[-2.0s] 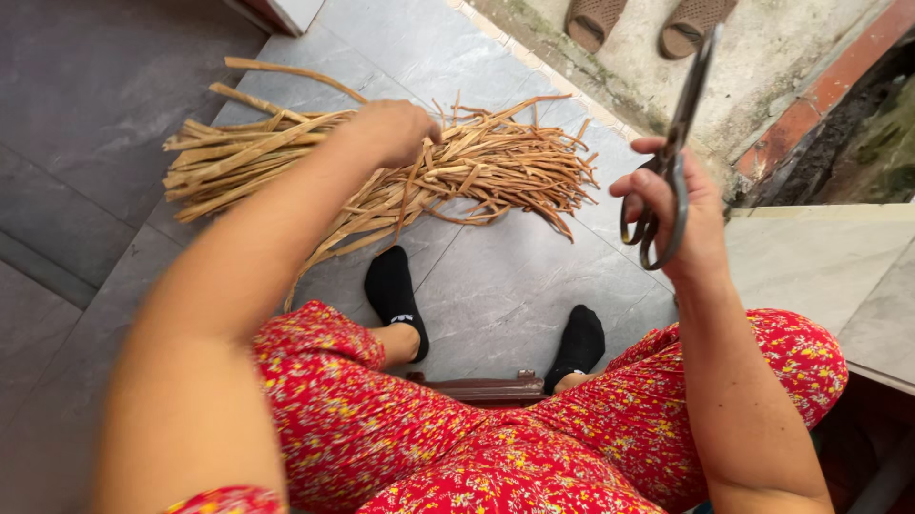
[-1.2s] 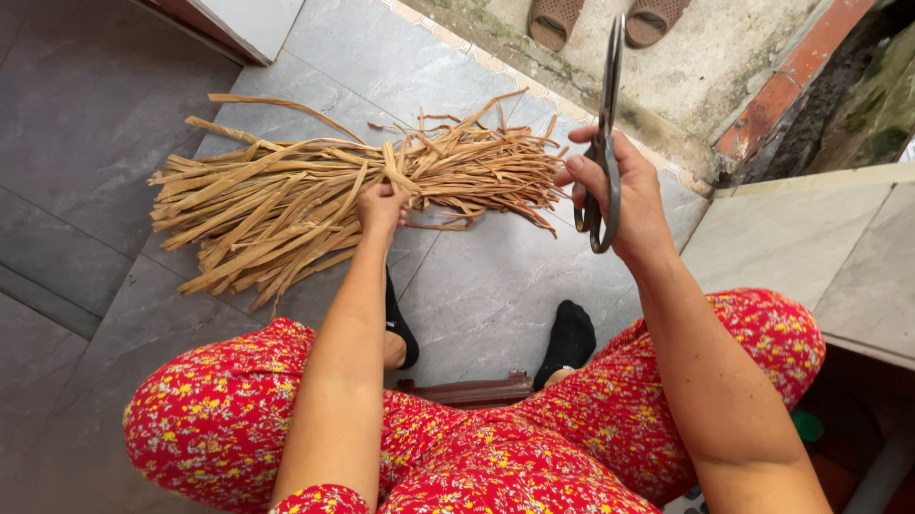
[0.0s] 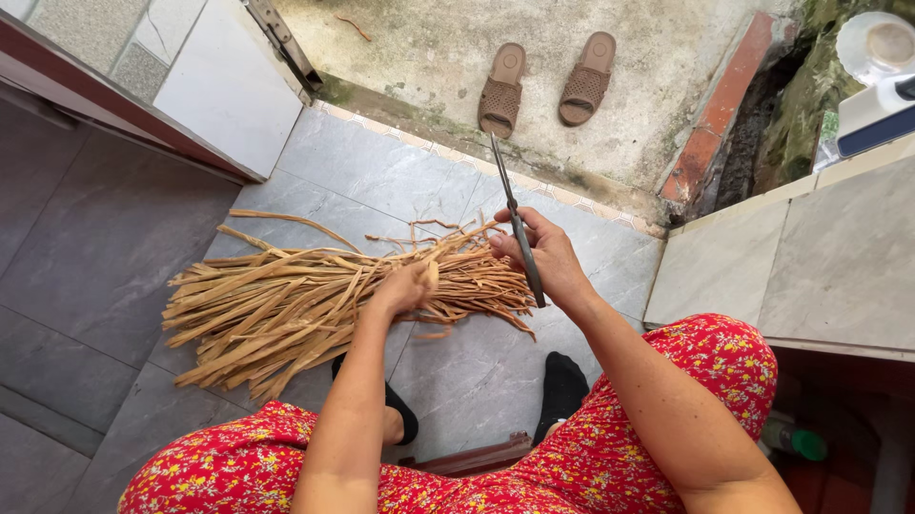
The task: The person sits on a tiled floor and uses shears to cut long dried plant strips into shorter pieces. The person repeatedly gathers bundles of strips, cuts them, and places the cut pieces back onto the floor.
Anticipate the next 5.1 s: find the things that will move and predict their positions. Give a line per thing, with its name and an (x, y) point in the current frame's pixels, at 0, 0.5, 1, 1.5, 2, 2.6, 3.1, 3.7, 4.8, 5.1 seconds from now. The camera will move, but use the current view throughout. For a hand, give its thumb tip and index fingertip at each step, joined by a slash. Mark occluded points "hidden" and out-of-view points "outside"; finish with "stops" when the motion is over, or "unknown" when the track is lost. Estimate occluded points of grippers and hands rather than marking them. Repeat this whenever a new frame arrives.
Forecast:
left hand: (428, 295)/(429, 277) (420, 279)/(414, 267) (357, 275)/(356, 282) (382, 280)/(385, 275) (409, 279)/(397, 276) (413, 292)/(410, 302) (403, 277)/(410, 273) (383, 310)/(378, 308) (383, 318)/(389, 320) (416, 290)/(421, 305)

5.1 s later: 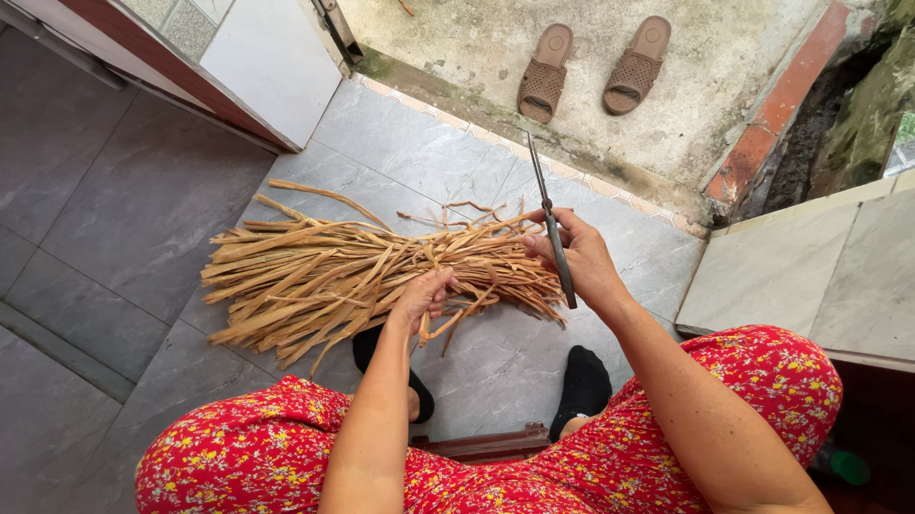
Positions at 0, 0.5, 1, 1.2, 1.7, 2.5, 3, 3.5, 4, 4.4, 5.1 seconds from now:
dark metal shears: (549, 218) (553, 218) (552, 217) (551, 218) (553, 225) (554, 222) (562, 223) (605, 241) (574, 233) (591, 231) (571, 243)
large bundle of dried plant strips: (377, 271) (383, 270) (384, 269) (383, 264) (388, 263) (382, 254) (374, 228) (363, 210) (368, 223) (367, 227) (354, 230)
small bunch of dried plant strips: hidden hidden hidden hidden hidden hidden hidden hidden hidden (372, 240) (350, 211)
left hand: (445, 271)/(450, 287) (413, 288)/(405, 289) (440, 271)/(449, 277) (429, 249)/(440, 253) (404, 213)/(410, 204) (422, 290)/(396, 232) (400, 245)/(363, 206) (376, 213)/(357, 196) (375, 277)/(330, 261) (370, 276)/(367, 271) (341, 256)/(338, 243)
right hand: (528, 238)/(531, 220) (531, 238)/(535, 221) (530, 237)/(535, 221) (529, 239)/(533, 220) (532, 245)/(536, 227) (529, 244)/(535, 224) (538, 248)/(547, 228) (577, 261)/(587, 240) (547, 256)/(554, 235) (565, 258)/(570, 235) (546, 258)/(549, 239)

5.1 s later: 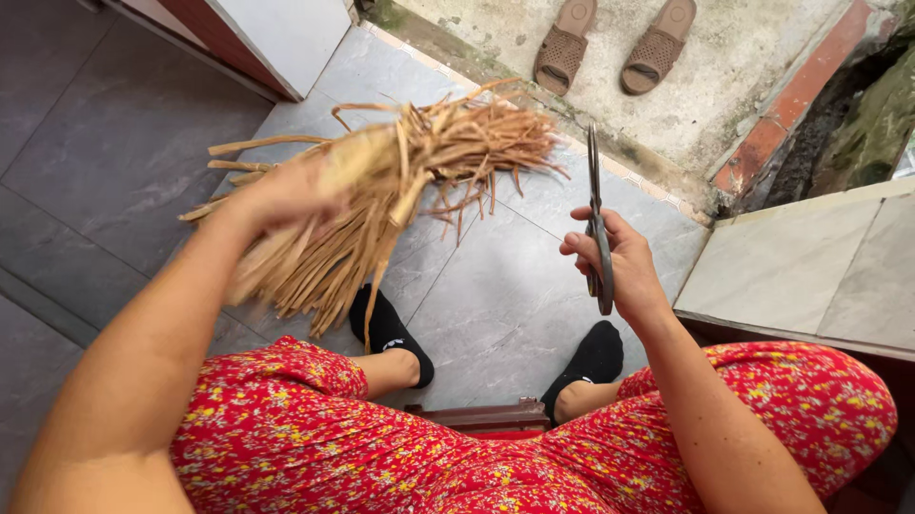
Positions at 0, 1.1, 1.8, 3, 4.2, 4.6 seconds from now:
dark metal shears: (596, 221) (561, 255) (580, 233) (591, 235) (559, 262) (570, 243)
small bunch of dried plant strips: (357, 160) (395, 130) (503, 142) (506, 134) (452, 147) (492, 192)
left hand: (342, 208)/(340, 193) (400, 71)/(406, 78) (530, 106)/(515, 72) (541, 116)/(528, 109) (491, 122)/(483, 126) (528, 202)/(515, 190)
right hand: (569, 234)/(572, 215) (540, 266)/(539, 253) (546, 246)/(551, 230) (549, 246)/(563, 221) (525, 285)/(546, 251) (536, 279)/(572, 238)

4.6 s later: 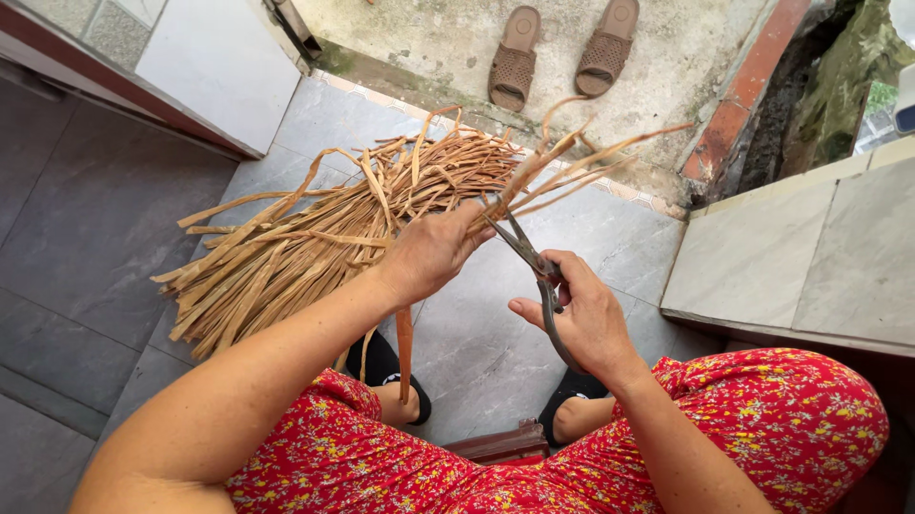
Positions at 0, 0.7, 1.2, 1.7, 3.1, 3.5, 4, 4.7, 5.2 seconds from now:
dark metal shears: (539, 266) (553, 314) (542, 305) (541, 302) (548, 304) (557, 297) (546, 301) (535, 308) (527, 316)
small bunch of dried plant strips: (455, 228) (422, 235) (409, 249) (415, 267) (400, 265) (381, 248) (376, 241) (383, 258) (382, 254)
left hand: (491, 233)/(477, 222) (437, 245)/(453, 234) (417, 256)/(434, 252) (427, 273)/(441, 269) (412, 280)/(423, 261) (387, 260)/(396, 243) (381, 252)/(398, 254) (400, 275)/(411, 271) (395, 273)/(407, 271)
right hand: (511, 307)/(540, 260) (514, 325)/(537, 294) (508, 318)/(526, 291) (508, 320)/(524, 294) (520, 330)/(528, 308) (530, 319)/(537, 299) (518, 326)/(528, 305) (508, 328)/(517, 314) (501, 337)/(507, 327)

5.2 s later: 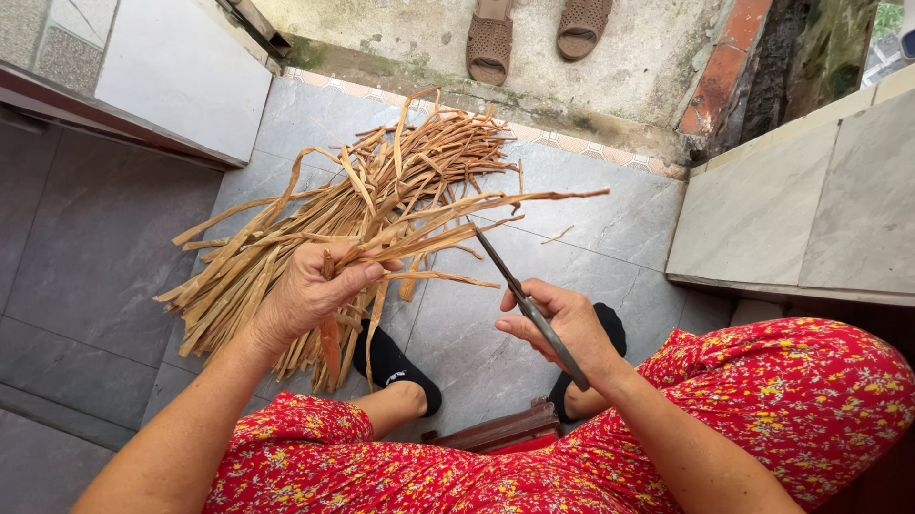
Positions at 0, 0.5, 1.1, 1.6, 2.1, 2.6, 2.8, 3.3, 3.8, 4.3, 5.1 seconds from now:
dark metal shears: (525, 300) (525, 293) (531, 284) (535, 282) (524, 298) (539, 290) (526, 297) (542, 280) (543, 275) (541, 261) (680, 213)
small bunch of dried plant strips: (365, 254) (359, 254) (374, 280) (375, 288) (350, 259) (339, 266) (351, 264) (365, 282) (357, 216) (508, 222) (94, 323)
left hand: (380, 272)/(394, 268) (360, 268)/(377, 264) (387, 289)/(400, 287) (385, 295)/(399, 295) (338, 267)/(355, 267) (350, 271)/(365, 268) (352, 275)/(370, 274) (370, 286)/(382, 287) (381, 218)/(394, 240) (531, 214)/(527, 166) (124, 185)/(136, 196)
right hand: (499, 325)/(505, 313) (515, 309)/(502, 310) (530, 299)/(503, 299) (528, 298)/(511, 298) (510, 312)/(497, 306) (522, 299)/(509, 284) (512, 309)/(500, 294) (534, 284)/(516, 283) (511, 306)/(520, 278) (494, 293)/(509, 255) (667, 202)/(644, 196)

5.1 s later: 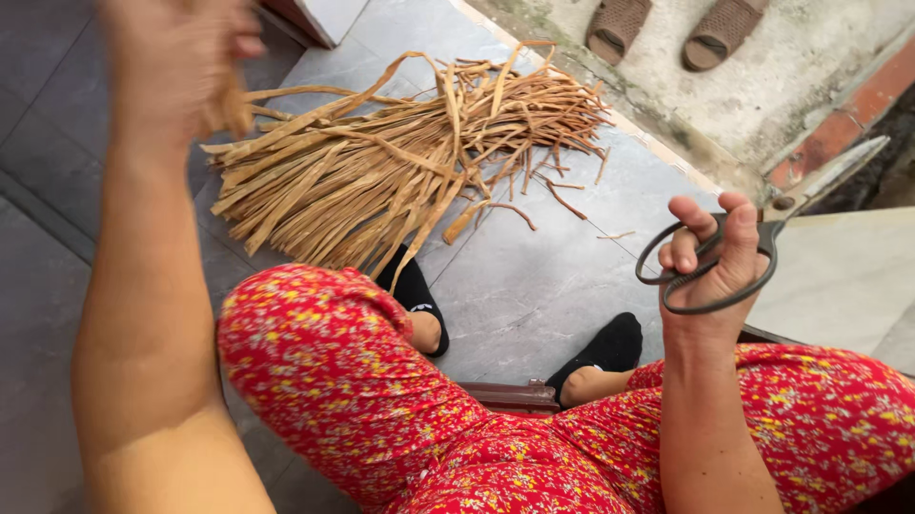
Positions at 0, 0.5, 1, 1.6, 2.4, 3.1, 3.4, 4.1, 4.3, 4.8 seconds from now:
dark metal shears: (762, 224) (724, 208) (717, 216) (713, 218) (721, 203) (588, 234) (649, 214) (628, 206) (646, 198) (649, 193)
small bunch of dried plant strips: (226, 93) (174, 327) (170, 282) stops
small bunch of dried plant strips: hidden hidden hidden (399, 177) (3, 2) (522, 114) (564, 138) (582, 139) (597, 142) (618, 134)
left hand: outside/(239, 14) (257, 352)/(246, 367) (270, 250)/(244, 244) (371, 242)/(358, 218) (103, 69)/(75, 47) (563, 60)/(556, 79) (607, 118)/(593, 108) (615, 103)/(607, 99) (617, 117)/(619, 105) (623, 172)/(626, 119)
right hand: (755, 208)/(728, 198) (701, 203)/(691, 193) (694, 210)/(687, 199) (686, 216)/(677, 201) (677, 206)/(677, 184) (552, 262)/(565, 237) (593, 231)/(612, 214) (575, 236)/(596, 213) (589, 224)/(612, 203) (595, 220)/(627, 186)

